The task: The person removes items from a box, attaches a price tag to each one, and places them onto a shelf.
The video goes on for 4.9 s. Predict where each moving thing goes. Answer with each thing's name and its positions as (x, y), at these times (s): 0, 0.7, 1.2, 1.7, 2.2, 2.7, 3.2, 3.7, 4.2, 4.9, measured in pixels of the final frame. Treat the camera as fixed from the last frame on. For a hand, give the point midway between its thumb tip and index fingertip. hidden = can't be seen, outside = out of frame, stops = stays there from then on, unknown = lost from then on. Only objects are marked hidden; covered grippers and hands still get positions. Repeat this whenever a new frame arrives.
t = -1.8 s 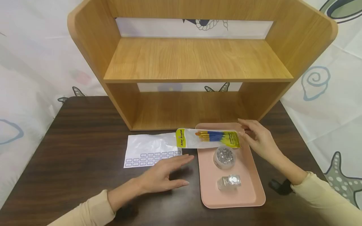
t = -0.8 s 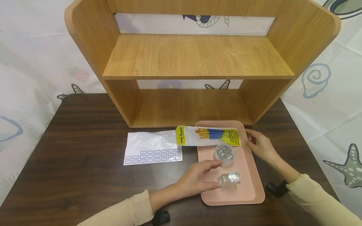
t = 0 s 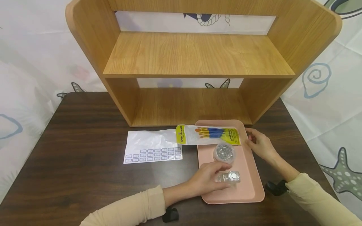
small clear glass bottle with silver cap: (229, 178) (227, 175) (201, 160) (163, 165) stops
left hand: (225, 176) (224, 176) (196, 163) (159, 165) (158, 168) (159, 168) (158, 166) (138, 144) (125, 135) (124, 137)

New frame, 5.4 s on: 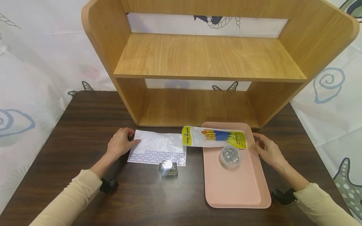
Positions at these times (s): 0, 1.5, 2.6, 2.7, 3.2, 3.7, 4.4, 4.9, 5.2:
white sheet of blue-bordered price labels: (158, 148) (158, 148) (158, 147) (158, 145) (158, 143) (158, 141) (160, 135) (163, 126) (166, 121)
left hand: (132, 137) (132, 139) (131, 137) (130, 137) (129, 138) (128, 137) (130, 131) (133, 125) (135, 122)
right hand: (248, 139) (175, 134) (180, 135) (180, 134) (179, 135) (179, 134) (184, 127) (175, 130) (166, 134)

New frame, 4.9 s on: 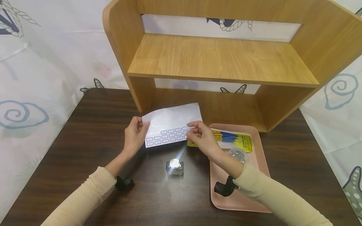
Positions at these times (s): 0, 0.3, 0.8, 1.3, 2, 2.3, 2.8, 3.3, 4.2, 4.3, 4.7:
white sheet of blue-bordered price labels: (173, 126) (175, 120) (181, 117) (188, 119) (190, 121) stops
left hand: (143, 123) (144, 120) (149, 119) (154, 121) (157, 124) (158, 125) (158, 126) stops
right hand: (183, 130) (174, 133) (175, 128) (174, 127) (175, 130) (175, 131) stops

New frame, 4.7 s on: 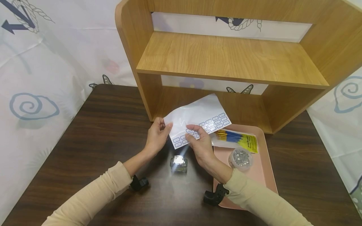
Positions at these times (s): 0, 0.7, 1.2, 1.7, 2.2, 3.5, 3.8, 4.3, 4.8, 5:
white sheet of blue-bordered price labels: (197, 121) (197, 121) (196, 121) (196, 122) (191, 120) (193, 122) (193, 122) (192, 123) (174, 129) (168, 132)
left hand: (165, 125) (165, 126) (165, 127) (164, 127) (161, 125) (162, 126) (162, 126) (161, 127) (145, 127) (140, 128)
right hand: (181, 131) (181, 132) (181, 131) (184, 129) (191, 133) (182, 133) (183, 132) (184, 131) (189, 130) (191, 130)

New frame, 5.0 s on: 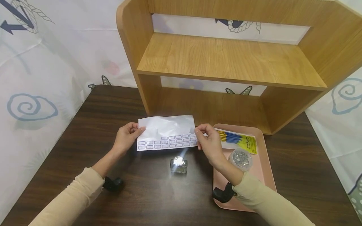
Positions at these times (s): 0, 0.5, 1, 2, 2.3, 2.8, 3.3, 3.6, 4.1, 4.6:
white sheet of blue-bordered price labels: (167, 133) (157, 135) (162, 138) stops
single small price sticker: (193, 131) (196, 132) (195, 132) (189, 136) (189, 138) (190, 140) (185, 154) (179, 162) (178, 167) (180, 164)
left hand: (139, 129) (131, 129) (133, 127) (182, 136) (182, 137) (181, 140) (177, 156) (171, 166) (171, 170) (172, 166)
right hand: (191, 131) (194, 132) (194, 132) (186, 139) (186, 142) (189, 138) (184, 156) (180, 166) (179, 170) (180, 166)

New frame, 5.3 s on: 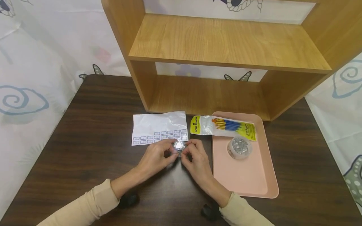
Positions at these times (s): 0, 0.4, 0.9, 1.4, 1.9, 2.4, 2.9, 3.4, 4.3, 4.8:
left hand: (171, 155) (171, 154) (171, 154) (172, 155) (170, 153) (169, 153) (166, 153) (141, 115) (135, 80) (135, 80)

